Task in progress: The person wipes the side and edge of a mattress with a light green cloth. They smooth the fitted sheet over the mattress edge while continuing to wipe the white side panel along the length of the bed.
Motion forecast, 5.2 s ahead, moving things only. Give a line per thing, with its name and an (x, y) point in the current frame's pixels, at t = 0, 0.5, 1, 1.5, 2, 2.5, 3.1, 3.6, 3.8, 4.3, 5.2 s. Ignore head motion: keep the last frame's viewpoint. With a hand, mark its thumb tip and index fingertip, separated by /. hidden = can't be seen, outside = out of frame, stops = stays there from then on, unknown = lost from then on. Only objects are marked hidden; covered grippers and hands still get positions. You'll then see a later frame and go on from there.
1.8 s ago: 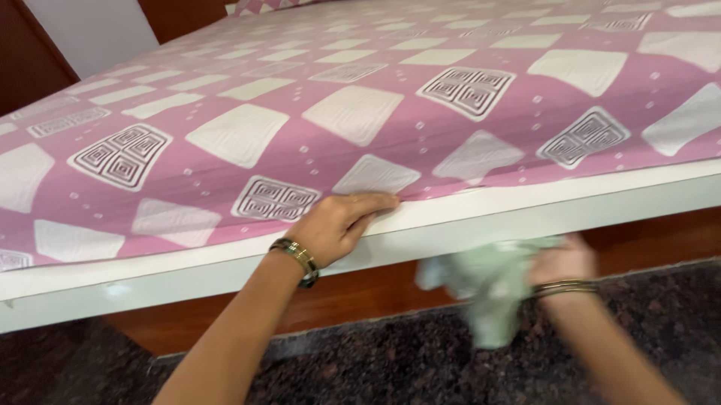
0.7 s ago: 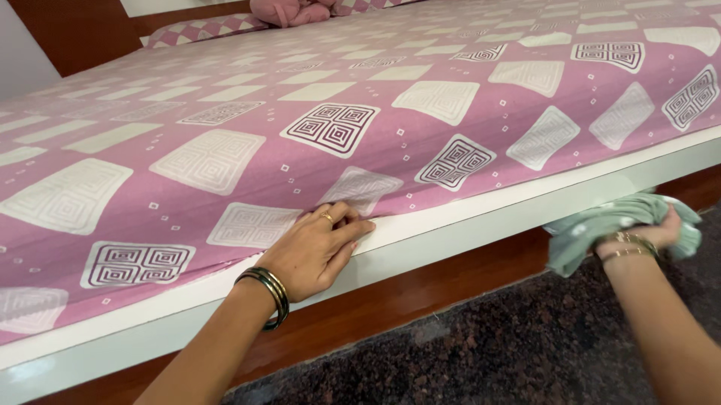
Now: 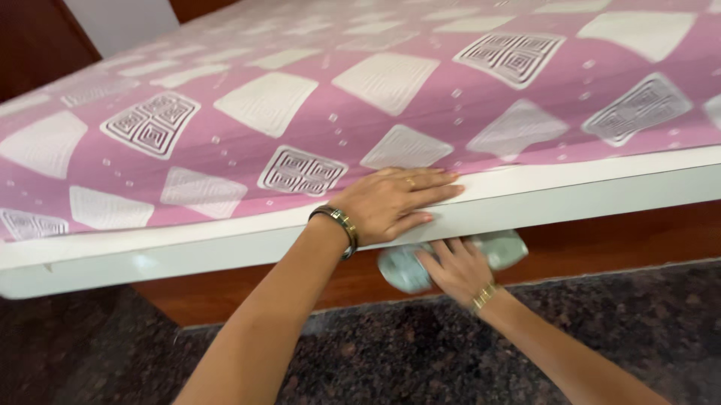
light green cloth with white dots: (448, 256) (501, 276) (498, 286) (504, 349) (505, 311) (502, 288) (574, 274) (634, 236) (563, 288) (618, 317) outside
left hand: (435, 220)/(460, 187) (425, 222)/(442, 185) (394, 224)/(410, 185) (389, 223)/(406, 185) (384, 229)/(400, 190) (398, 225)/(414, 187) (490, 222)/(511, 170) (486, 222)/(515, 163) (486, 222)/(515, 163) (492, 210)/(519, 152) (690, 115)/outside
right hand: (432, 260)/(422, 248) (509, 290)/(489, 276) (493, 301)/(469, 298) (519, 325)/(530, 311) (517, 295)/(540, 279) (488, 255)/(509, 264) (539, 251)/(564, 253) (545, 216)/(574, 207) (537, 270)/(554, 253) (626, 300)/(623, 277) outside

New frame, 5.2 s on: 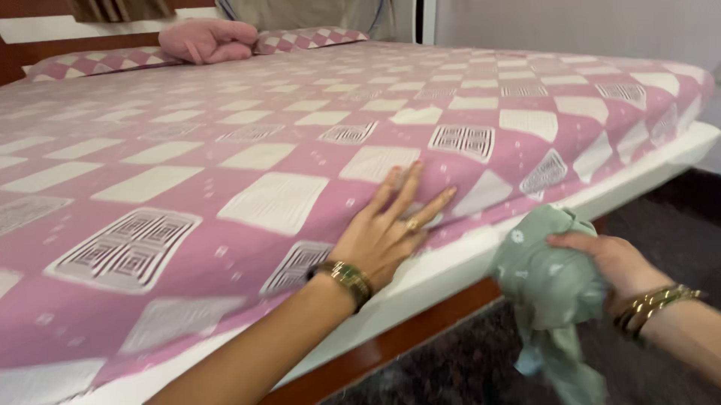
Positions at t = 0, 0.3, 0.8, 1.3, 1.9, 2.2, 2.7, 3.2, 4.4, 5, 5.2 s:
light green cloth with white dots: (549, 287) (451, 269) (540, 278) (508, 277) (565, 256) (571, 256) (603, 234) (480, 275) (518, 254) (563, 206) (445, 270)
left hand: (402, 246)/(427, 233) (403, 246)/(425, 229) (389, 265)/(406, 235) (411, 238)/(411, 218) (415, 244)/(405, 234) (414, 243)/(403, 234) (432, 239)/(420, 220) (398, 253)/(415, 230) (412, 271)/(409, 229) (420, 284)/(411, 230) (417, 287)/(407, 228)
right hand: (552, 237)/(562, 241) (427, 303)/(414, 258) (535, 247)/(514, 219) (468, 264)/(468, 225) (552, 224)/(553, 207) (507, 250)/(496, 221) (596, 213)/(590, 205) (473, 292)/(471, 264) (519, 256)/(500, 245) (535, 212)/(539, 183) (442, 265)/(418, 246)

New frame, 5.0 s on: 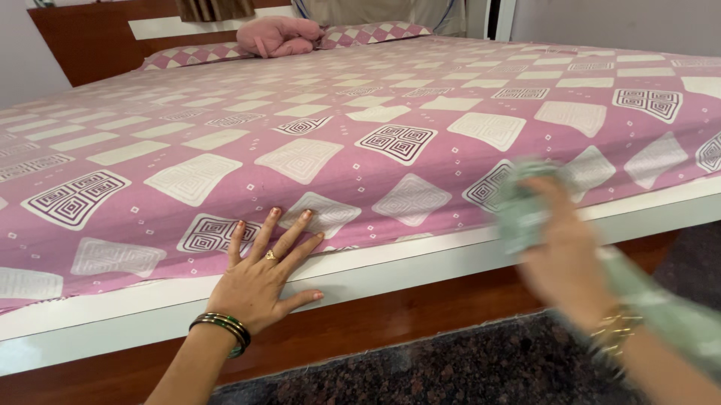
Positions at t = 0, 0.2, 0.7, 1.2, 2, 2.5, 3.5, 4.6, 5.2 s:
light green cloth with white dots: (552, 231) (360, 288) (577, 242) (501, 274) (331, 320) (567, 291) (555, 274) (385, 344) (442, 331)
left hand: (322, 298)/(322, 236) (321, 301)/(318, 232) (318, 296)/(315, 233) (319, 296)/(314, 236) (287, 276)/(288, 238) (305, 282)/(294, 240) (299, 283)/(293, 240) (332, 279)/(321, 247) (326, 282)/(309, 256)
right hand: (511, 233)/(522, 195) (364, 281)/(323, 255) (561, 228)/(535, 199) (543, 263)/(516, 224) (355, 321)/(332, 302) (558, 279)/(552, 266) (635, 248)/(563, 237) (432, 267)/(403, 271) (439, 287)/(436, 279)

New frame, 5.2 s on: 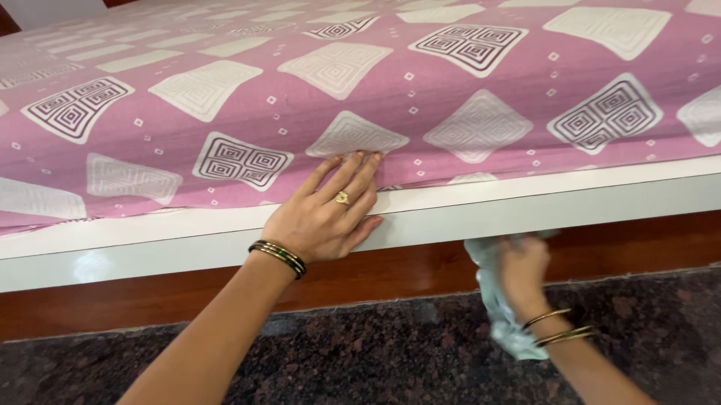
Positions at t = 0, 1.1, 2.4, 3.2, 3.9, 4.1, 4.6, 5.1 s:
light green cloth with white dots: (498, 287) (490, 277) (510, 333) (623, 386) (477, 270) (562, 278) (594, 270) (635, 294)
left hand: (381, 217)/(363, 188) (366, 218)/(352, 188) (377, 211)/(371, 180) (622, 191)/(597, 185) (598, 202)/(600, 176) (608, 202)/(601, 174) (611, 200)/(602, 166) (621, 209)/(609, 170)
right hand: (500, 240)/(496, 231) (485, 292)/(466, 286) (527, 318)/(532, 278) (605, 374)/(607, 318) (488, 226)/(515, 210) (557, 251)/(579, 250) (582, 232)/(596, 235) (677, 284)/(711, 269)

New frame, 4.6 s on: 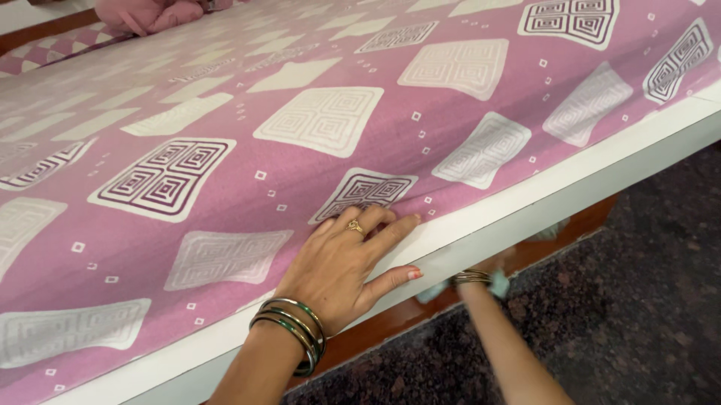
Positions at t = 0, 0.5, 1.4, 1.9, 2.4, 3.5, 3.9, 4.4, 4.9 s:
light green cloth with white dots: (479, 276) (503, 316) outside (690, 180) outside (629, 187) (660, 162) (688, 174) outside
left hand: (416, 274)/(408, 222) (417, 297)/(407, 236) (429, 312)/(413, 232) (617, 252)/(652, 138) (608, 235)/(633, 113) (489, 205)/(479, 114) (469, 206)/(458, 161) (478, 224)/(464, 162) (451, 190)/(451, 172)
right hand: (457, 241)/(472, 237) (533, 297)/(556, 269) (696, 187)/(631, 137) (693, 177)/(653, 136) outside/(712, 93) (596, 220)/(568, 159) (648, 178)/(596, 141) (689, 176)/(650, 137) (701, 168)/outside

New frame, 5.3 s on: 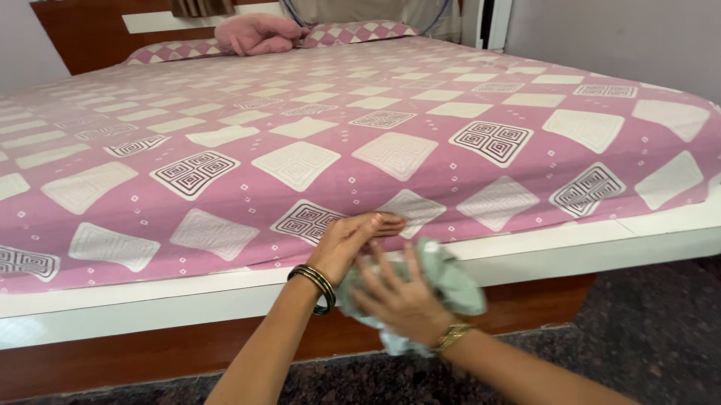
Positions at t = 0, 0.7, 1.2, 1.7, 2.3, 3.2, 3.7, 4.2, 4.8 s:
light green cloth with white dots: (419, 290) (424, 296) (654, 264) (664, 302) (513, 391) (387, 380) (513, 304) (464, 322) (691, 273)
left hand: (378, 214)/(400, 220) (372, 201)/(407, 224) (374, 214)/(399, 227) (377, 213)/(402, 227) (385, 211)/(401, 223) (384, 229)/(406, 233) (382, 215)/(400, 226) (478, 270)/(476, 242) (470, 279)/(471, 244)
right hand: (375, 300)/(362, 275) (363, 304)/(361, 274) (586, 280)/(580, 246) (688, 260)/(712, 242) (491, 354)/(483, 333) (425, 353)/(417, 348) (467, 294)/(471, 272) (498, 295)/(501, 260) (639, 276)/(660, 246)

